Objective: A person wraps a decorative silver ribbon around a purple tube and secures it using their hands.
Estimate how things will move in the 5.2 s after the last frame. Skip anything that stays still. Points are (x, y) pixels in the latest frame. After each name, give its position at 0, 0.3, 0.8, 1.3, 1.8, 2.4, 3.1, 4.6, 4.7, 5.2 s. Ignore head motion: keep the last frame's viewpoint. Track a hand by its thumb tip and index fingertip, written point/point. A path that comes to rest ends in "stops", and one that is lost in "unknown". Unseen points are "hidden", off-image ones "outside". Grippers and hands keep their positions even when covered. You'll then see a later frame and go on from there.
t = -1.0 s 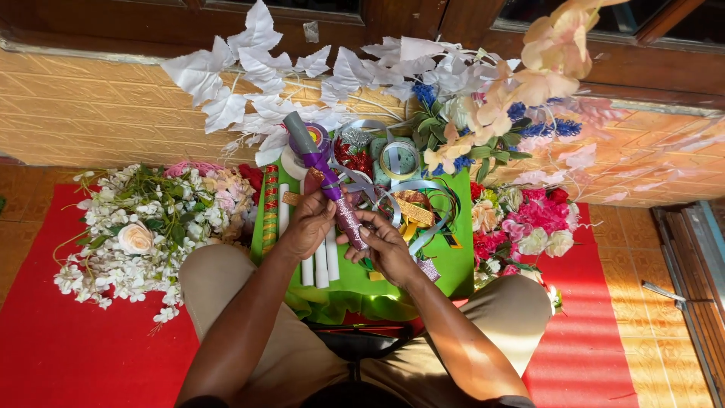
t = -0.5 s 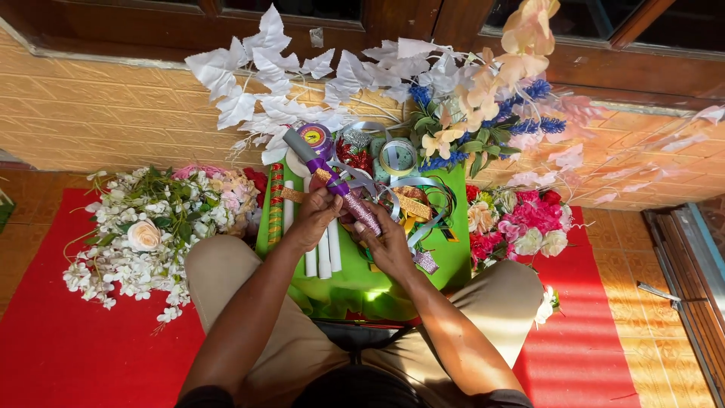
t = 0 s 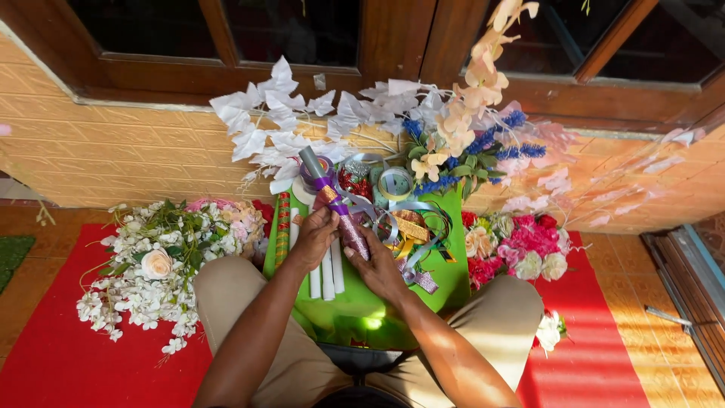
purple-wrapped grey tube: (335, 203) (338, 213) (343, 218) (345, 220) (345, 217) (348, 216) stops
copper glitter ribbon: (315, 215) (310, 221) (309, 223) (311, 223) (314, 222) (314, 221) (315, 220) (344, 171) (347, 175) (346, 181)
left hand: (339, 212)/(346, 205) (345, 224)/(349, 218) (353, 229)/(355, 225) (348, 226)/(357, 224) (348, 227)/(359, 224) (347, 226)/(353, 225) (352, 228)/(354, 228) (329, 182)/(328, 182) (320, 211)/(317, 214) (343, 235)/(345, 230)
right hand: (346, 253)/(351, 229) (349, 255)/(352, 235) (354, 259)/(356, 240) (352, 263)/(357, 243) (352, 260)/(362, 231) (358, 256)/(363, 231) stops

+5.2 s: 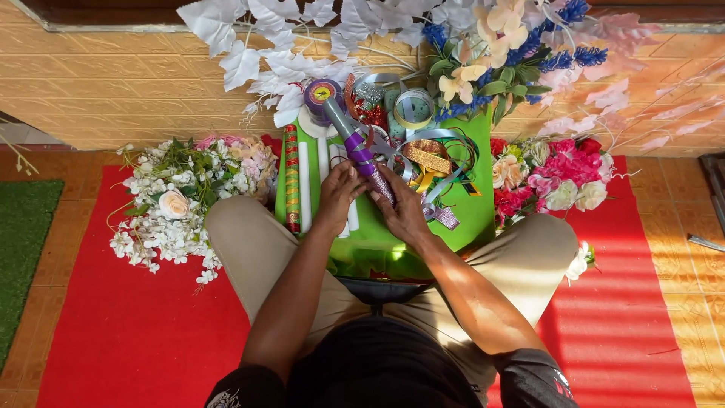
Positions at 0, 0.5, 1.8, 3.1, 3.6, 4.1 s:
purple-wrapped grey tube: (360, 152) (351, 157) stops
right hand: (375, 194)/(378, 165) (370, 198)/(371, 170) (368, 196)/(368, 170) (364, 200)/(368, 167) (365, 202)/(365, 167) (359, 206)/(366, 168)

